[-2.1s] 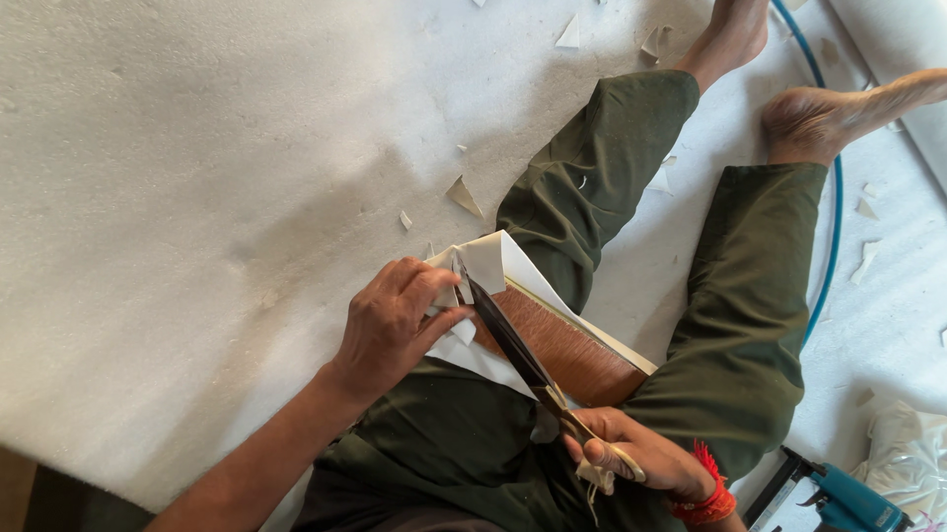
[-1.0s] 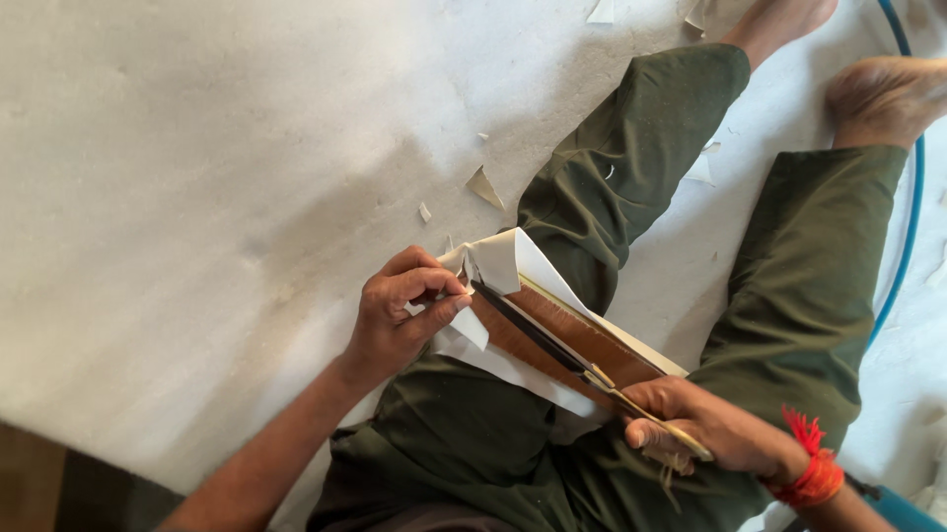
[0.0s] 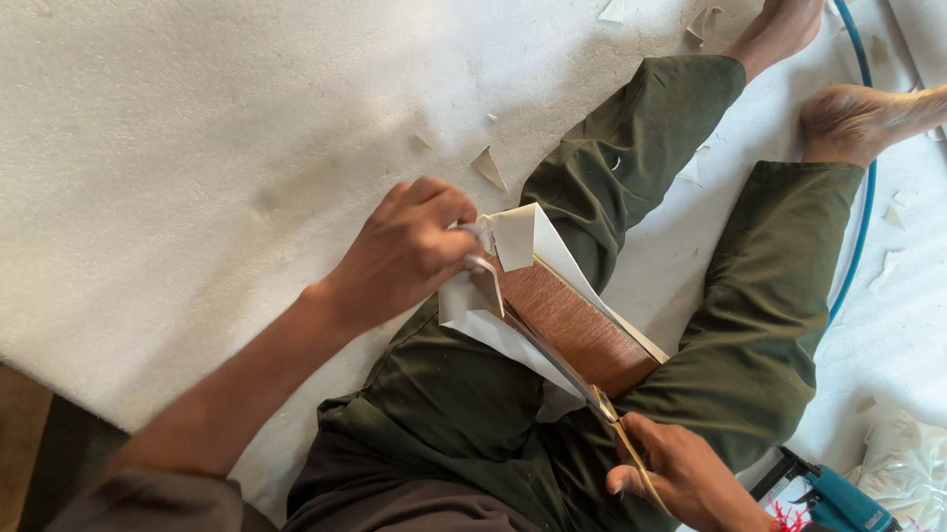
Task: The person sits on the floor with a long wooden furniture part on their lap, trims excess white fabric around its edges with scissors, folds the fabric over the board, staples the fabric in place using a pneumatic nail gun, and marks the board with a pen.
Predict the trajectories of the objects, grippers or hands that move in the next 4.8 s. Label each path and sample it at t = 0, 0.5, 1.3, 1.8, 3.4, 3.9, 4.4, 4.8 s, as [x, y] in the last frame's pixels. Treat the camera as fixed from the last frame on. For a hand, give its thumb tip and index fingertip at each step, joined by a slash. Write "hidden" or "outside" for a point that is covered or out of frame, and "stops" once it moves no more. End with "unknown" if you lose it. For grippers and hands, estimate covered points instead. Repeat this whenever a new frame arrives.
long wooden board with white fabric: [570, 325] [572, 320] [574, 330] [575, 336] [533, 311] stops
large brass-handled scissors: [595, 396] [589, 366] [609, 328] [614, 322] [572, 368] [570, 366] [566, 361] [564, 358]
left hand: [481, 263]/[473, 257] [502, 279]/[491, 274] [503, 279]/[497, 276] [504, 279]/[500, 275] unknown
right hand: [604, 481]/[635, 456] [591, 447]/[632, 410] [634, 362]/[658, 354] [639, 355]/[661, 335] [581, 435]/[614, 421] [575, 435]/[609, 414] [564, 425]/[598, 408] [566, 419]/[591, 407]

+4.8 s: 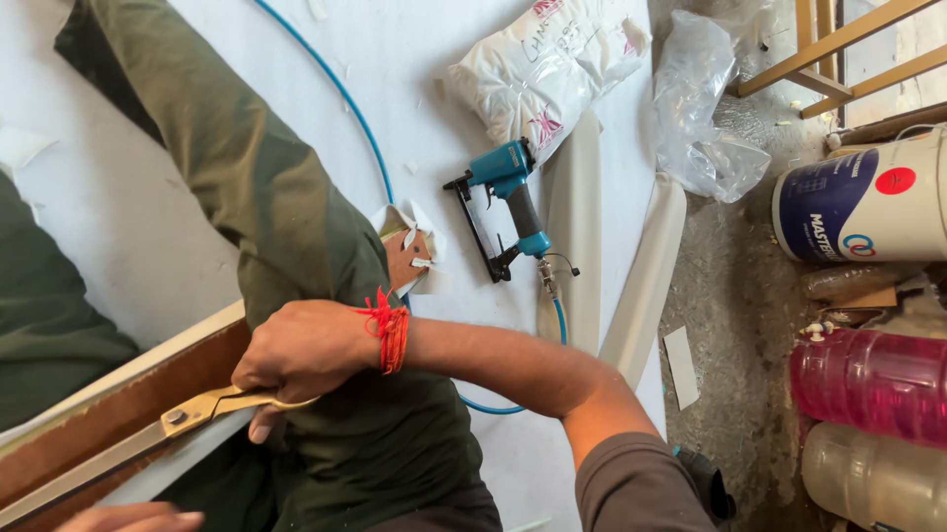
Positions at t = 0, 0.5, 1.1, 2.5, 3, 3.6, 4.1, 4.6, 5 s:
long wooden board with white fabric: [133, 406] [133, 406] [112, 414] [76, 435] [56, 447] [38, 457] [39, 460] [54, 456] [46, 463]
large brass-handled scissors: [180, 420] [204, 407] [260, 338] [217, 349] [207, 369] [231, 372] [268, 380] [270, 414] [239, 424]
left hand: [167, 520]/[175, 493] outside/[270, 519] outside outside outside outside outside outside outside
right hand: [260, 437]/[283, 385] [287, 417]/[277, 382] [303, 348]/[327, 311] [249, 361]/[283, 340] [237, 383]/[274, 360] [272, 368]/[310, 335] [322, 404]/[339, 373] [338, 469]/[333, 404] [305, 482]/[294, 407]

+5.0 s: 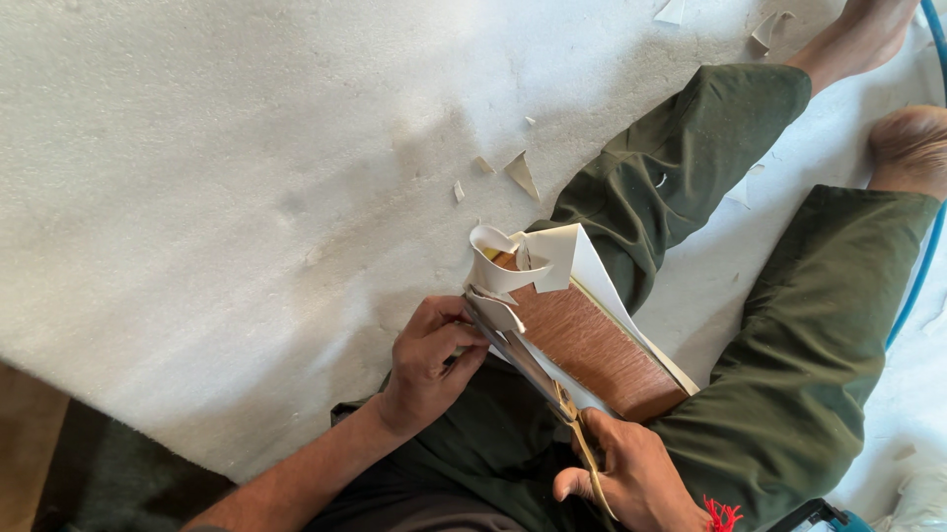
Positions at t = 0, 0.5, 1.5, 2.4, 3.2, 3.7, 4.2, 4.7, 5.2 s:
large brass-handled scissors: [564, 402] [572, 400] [588, 446] [547, 421] [549, 390] [569, 434] [556, 442] [561, 442] [559, 409]
folded white fabric scrap: [497, 312] [503, 310] [308, 85] [452, 185] stops
triangular white fabric scrap: hidden hidden hidden [433, 287] [338, 207] [510, 131] stops
left hand: [490, 344]/[483, 339] [489, 345]/[482, 346] [419, 268]/[402, 241] [442, 301]/[446, 286] [348, 248]/[322, 206] [488, 262]/[494, 250] [526, 300]/[540, 251] [536, 276]/[544, 265] [498, 288]/[517, 285]
right hand: [550, 493]/[589, 444] [566, 471]/[592, 454] [594, 493]/[594, 501] [567, 505]/[565, 484] [557, 460]/[580, 447] [573, 508]/[573, 501] [560, 510]/[568, 518] [567, 514]/[567, 508] [580, 494]/[561, 471]

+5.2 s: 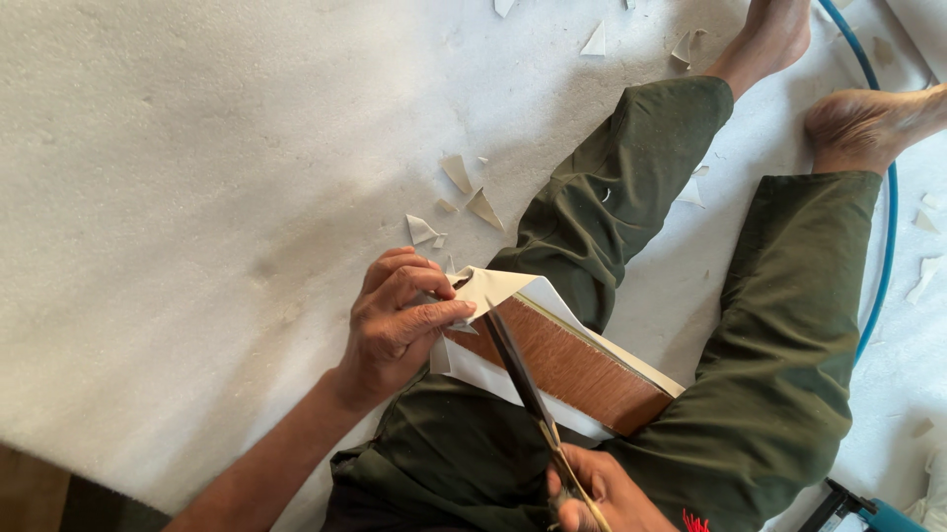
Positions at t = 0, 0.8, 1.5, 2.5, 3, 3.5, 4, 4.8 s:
long wooden board with white fabric: [570, 366] [574, 366] [575, 363] [590, 388] [588, 384] [585, 392] [581, 399] [573, 393]
large brass-handled scissors: [546, 430] [551, 412] [548, 411] outside outside outside outside outside
left hand: [458, 319]/[471, 313] [468, 323]/[479, 322] [465, 335]/[473, 339] [549, 415]/[574, 341] [568, 397]/[617, 339] [648, 378]/[672, 329] [642, 406]/[660, 361] [623, 400]/[640, 364]
right hand: [571, 513]/[560, 494] [561, 481]/[582, 482] [553, 478]/[575, 484] outside outside outside outside outside

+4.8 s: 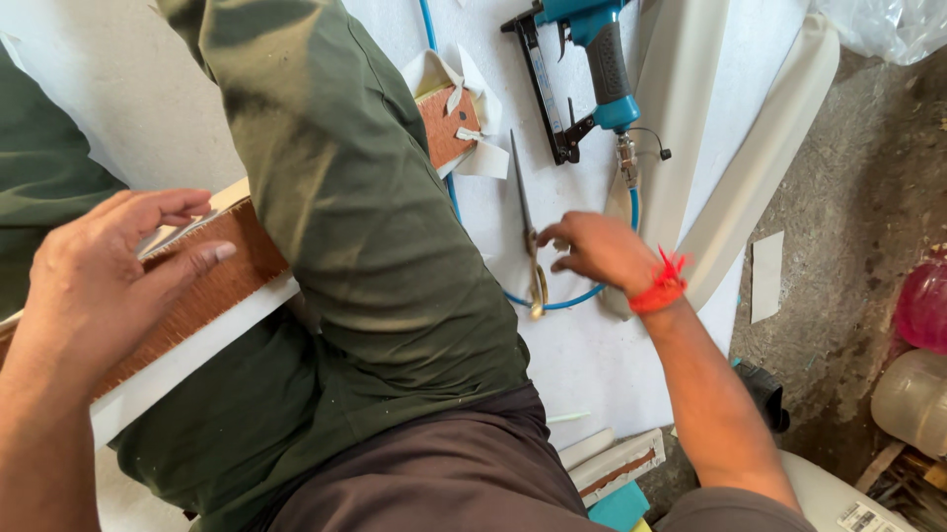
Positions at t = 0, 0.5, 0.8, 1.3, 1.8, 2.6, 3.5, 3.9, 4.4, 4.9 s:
long wooden board with white fabric: [207, 293] [209, 290] [190, 278] [173, 292] [148, 323] [121, 323] [582, 79] [558, 44] outside [512, 15]
left hand: [223, 247]/[194, 199] [197, 258]/[166, 207] [172, 264]/[153, 236] [169, 280]/[111, 226] [179, 279]/[136, 242] [110, 455]/[22, 418] [258, 199]/[262, 182] [249, 19]/[235, 15] outside unknown
right hand: [552, 256]/[546, 236] [538, 127]/[541, 133] [525, 136]/[531, 137] [801, 102]/[704, 104] [279, 313]/[255, 332] [145, 358]/[141, 324] [572, 127]/[533, 100] [545, 133]/[491, 113] [543, 135]/[492, 115] [495, 99]/[439, 101]

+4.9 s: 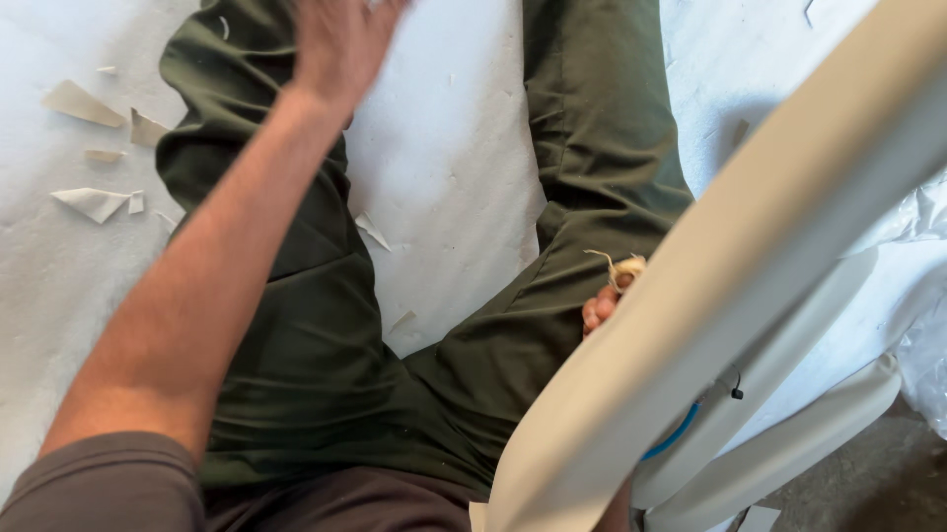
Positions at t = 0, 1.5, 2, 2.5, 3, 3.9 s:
long wooden board with white fabric: [725, 273] [427, 200] [409, 211] [351, 271] [364, 239] [364, 239]
right hand: [666, 308]/[621, 279] [451, 195]/[452, 195] [442, 201]/[439, 200] [377, 267]/[379, 267] [609, 278]/[622, 275] [642, 224]/[638, 217]

